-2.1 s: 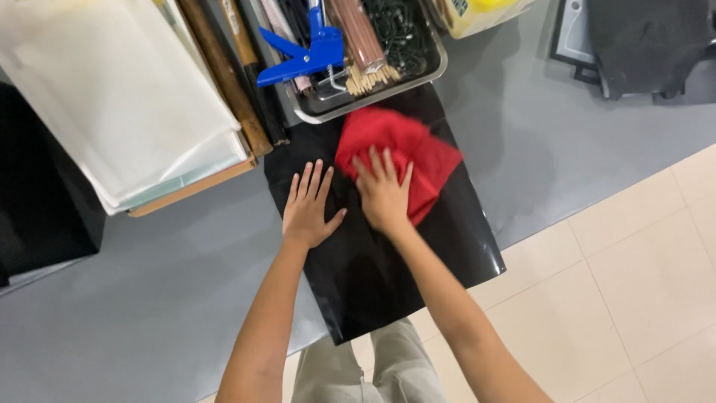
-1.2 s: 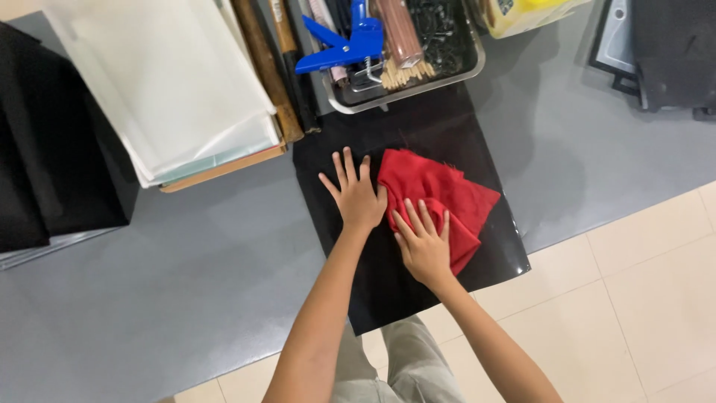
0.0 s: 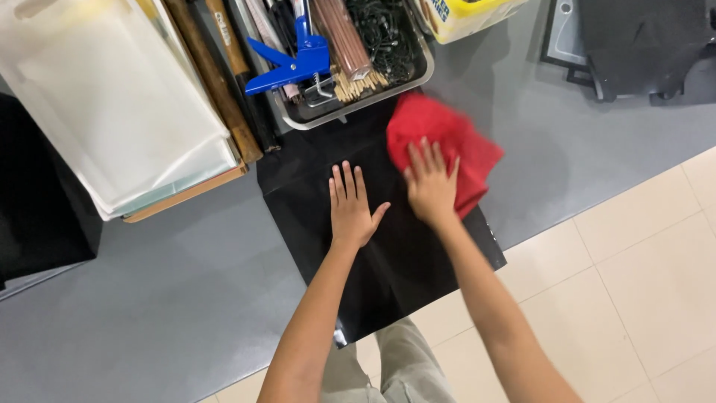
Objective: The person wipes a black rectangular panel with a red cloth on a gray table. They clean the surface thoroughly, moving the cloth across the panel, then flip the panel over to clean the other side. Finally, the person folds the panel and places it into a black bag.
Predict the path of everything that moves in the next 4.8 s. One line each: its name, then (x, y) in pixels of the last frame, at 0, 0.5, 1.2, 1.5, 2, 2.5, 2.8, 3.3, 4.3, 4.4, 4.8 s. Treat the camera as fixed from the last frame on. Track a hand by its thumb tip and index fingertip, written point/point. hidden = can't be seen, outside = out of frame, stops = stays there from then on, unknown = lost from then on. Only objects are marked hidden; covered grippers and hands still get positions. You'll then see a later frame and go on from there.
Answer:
red cloth: (443, 151) (435, 206) (484, 169) (458, 227) (480, 209) (439, 238) (437, 241) (475, 222) (391, 155) (386, 169) (378, 179)
black rectangular plastic panel: (378, 218) (378, 218) (378, 218) (378, 218) (378, 218) (378, 218) (397, 220) (412, 215) (424, 208) (424, 208) (419, 202)
left hand: (388, 203)/(356, 167) (389, 205)/(368, 167) (402, 246)/(379, 211) (396, 247)/(380, 215) (395, 245)/(381, 215) (388, 241)/(373, 219) (379, 239)/(372, 218) (362, 256)/(336, 218) (331, 236)/(313, 204) (335, 237)/(313, 205) (329, 230)/(315, 203)
right hand: (406, 171)/(413, 144) (397, 233)/(401, 205) (444, 182)/(456, 159) (420, 245)/(427, 219) (440, 224)/(448, 200) (405, 265)/(405, 239) (397, 268)/(399, 241) (435, 243)/(436, 218) (353, 176)/(354, 150) (353, 195)/(351, 173) (347, 200)/(344, 177)

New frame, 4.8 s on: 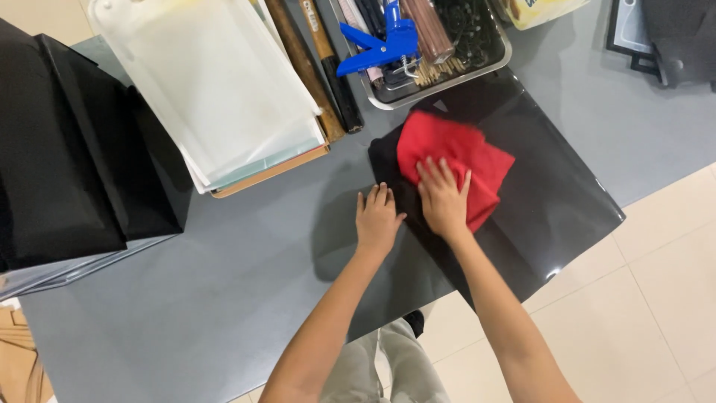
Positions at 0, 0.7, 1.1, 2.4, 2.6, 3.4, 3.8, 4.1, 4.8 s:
red cloth: (454, 166) (419, 176) (410, 145) (477, 210) (489, 160) (439, 151) (444, 153) (460, 135) (464, 210)
black rectangular plastic panel: (494, 188) (488, 188) (482, 188) (505, 161) (495, 160) stops
left hand: (402, 216)/(389, 189) (402, 238)/(394, 211) (404, 229)/(398, 221) (410, 217)/(415, 193) (409, 215)/(414, 191) (417, 226)/(413, 188) (419, 233)/(416, 194) (418, 232)/(416, 188) (423, 224)/(412, 203)
right hand: (421, 187)/(420, 164) (396, 205)/(384, 186) (377, 170)/(370, 149) (441, 224)/(446, 200) (444, 173)/(451, 149) (413, 174)/(408, 149) (412, 177)/(411, 153) (418, 148)/(418, 125) (433, 237)/(432, 211)

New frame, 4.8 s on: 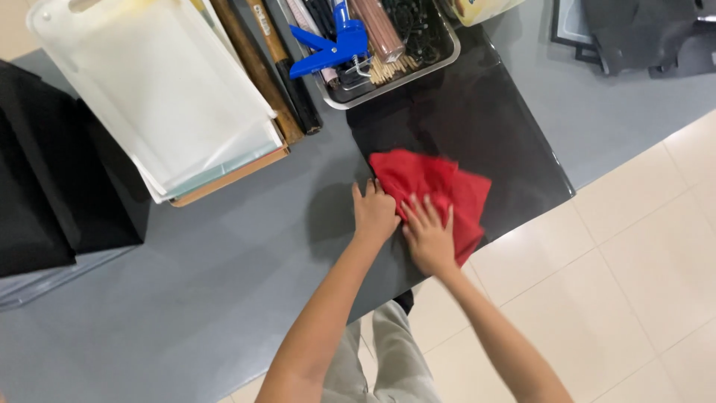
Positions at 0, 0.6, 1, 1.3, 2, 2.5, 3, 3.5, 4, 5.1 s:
red cloth: (435, 199) (442, 171) (456, 190) (474, 179) (543, 145) (509, 180) (455, 200) (562, 228) (537, 233) (458, 209)
black rectangular plastic panel: (456, 146) (456, 146) (456, 146) (456, 146) (442, 151) (458, 159) (509, 194) (538, 259) (430, 228) (438, 212)
left hand: (396, 216)/(384, 196) (398, 213)/(383, 181) (394, 216)/(378, 184) (394, 216)/(379, 181) (389, 214)/(372, 178) (395, 196)/(376, 191) (436, 239)/(421, 207) (446, 259)/(434, 216) (451, 247)/(430, 206) (413, 231)/(398, 182)
right hand: (407, 228)/(404, 203) (412, 202)/(413, 176) (428, 212)/(431, 187) (433, 201)/(445, 176) (511, 150)/(528, 133) (499, 187)/(493, 171) (436, 199)/(438, 183) (530, 233)/(527, 192) (520, 205)/(520, 186) (421, 235)/(422, 195)

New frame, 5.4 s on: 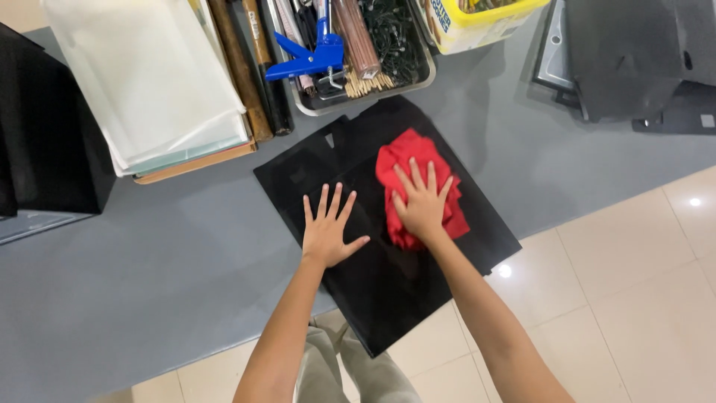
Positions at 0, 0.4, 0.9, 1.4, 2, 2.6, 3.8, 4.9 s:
red cloth: (418, 188) (404, 178) (384, 150) (377, 154) (374, 159) (380, 217) (450, 199) (439, 190)
black rectangular plastic panel: (387, 218) (386, 218) (375, 216) (375, 216) (375, 216) (375, 216) (375, 216) (370, 214)
left hand: (369, 239)/(353, 191) (354, 225)/(332, 187) (358, 231)/(333, 190) (328, 208)/(317, 176) (329, 211)/(320, 167) (336, 209)/(322, 166) (332, 213)/(329, 181) (396, 240)/(365, 197)
right hand: (392, 195)/(396, 166) (375, 191)/(376, 158) (352, 152)/(360, 120) (348, 155)/(354, 126) (346, 159)/(360, 131) (352, 220)/(361, 190) (438, 190)/(456, 171) (403, 199)/(431, 160)

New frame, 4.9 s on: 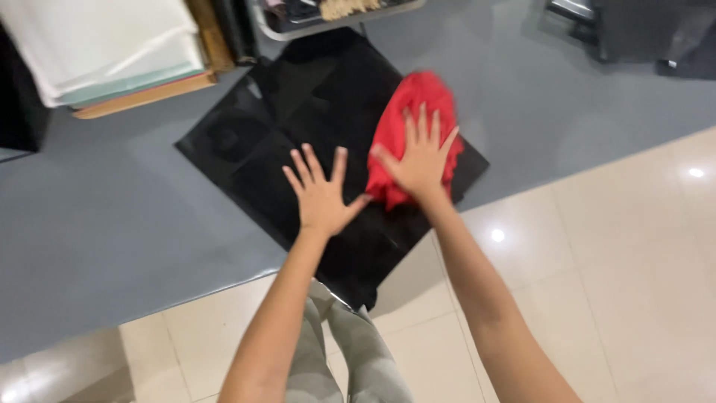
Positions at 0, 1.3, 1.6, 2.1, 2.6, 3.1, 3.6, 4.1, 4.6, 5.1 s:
red cloth: (415, 141) (411, 197) (370, 187) (339, 178) (320, 163) (316, 150) (316, 145) (346, 132) (429, 149) (512, 193)
black rectangular plastic panel: (335, 162) (328, 158) (328, 158) (328, 158) (328, 158) (328, 158) (328, 158) (328, 158) (332, 165) (424, 149)
left hand: (366, 194)/(333, 145) (358, 186)/(332, 145) (339, 174)/(318, 146) (283, 177)/(261, 136) (279, 178)/(254, 134) (280, 176)/(252, 130) (282, 181)/(254, 130) (283, 181)/(256, 133) (281, 174)/(225, 142) (384, 194)/(345, 154)
right hand: (375, 149)/(408, 106) (389, 201)/(405, 176) (346, 202)/(343, 170) (312, 174)/(308, 149) (301, 156)/(297, 133) (299, 146)/(293, 119) (297, 143)/(291, 114) (332, 131)/(328, 100) (416, 133)/(420, 100) (517, 169)/(528, 152)

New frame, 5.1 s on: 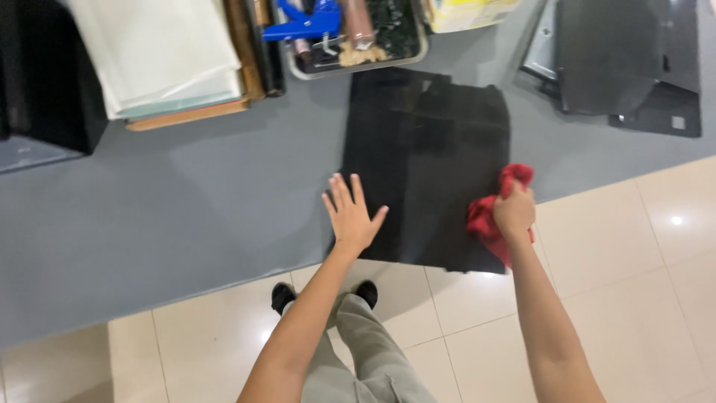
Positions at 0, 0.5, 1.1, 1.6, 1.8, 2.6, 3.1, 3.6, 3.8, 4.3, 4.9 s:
red cloth: (500, 214) (407, 176) (388, 136) (378, 113) (374, 132) (403, 151) (383, 134) (426, 139) (476, 150) (416, 165) (422, 155)
black rectangular plastic panel: (423, 171) (420, 166) (421, 167) (421, 167) (421, 167) (425, 196) (421, 212) (421, 211) (421, 211) (418, 202) (435, 168)
left hand: (387, 209)/(354, 174) (374, 196)/(343, 161) (375, 202)/(340, 161) (375, 198)/(341, 158) (375, 198)/(339, 160) (363, 180)/(348, 153) (366, 184)/(353, 157) (365, 182)/(351, 154) (366, 181)/(351, 153) (364, 179)/(348, 150) (352, 208)/(346, 176)
right hand: (504, 193)/(513, 178) (382, 187)/(378, 155) (363, 142)/(362, 115) (348, 106)/(349, 81) (361, 134)/(346, 116) (382, 153)/(370, 130) (354, 130)/(349, 108) (404, 136)/(403, 115) (452, 143)/(459, 119) (392, 168)/(386, 144) (392, 149)/(397, 124)

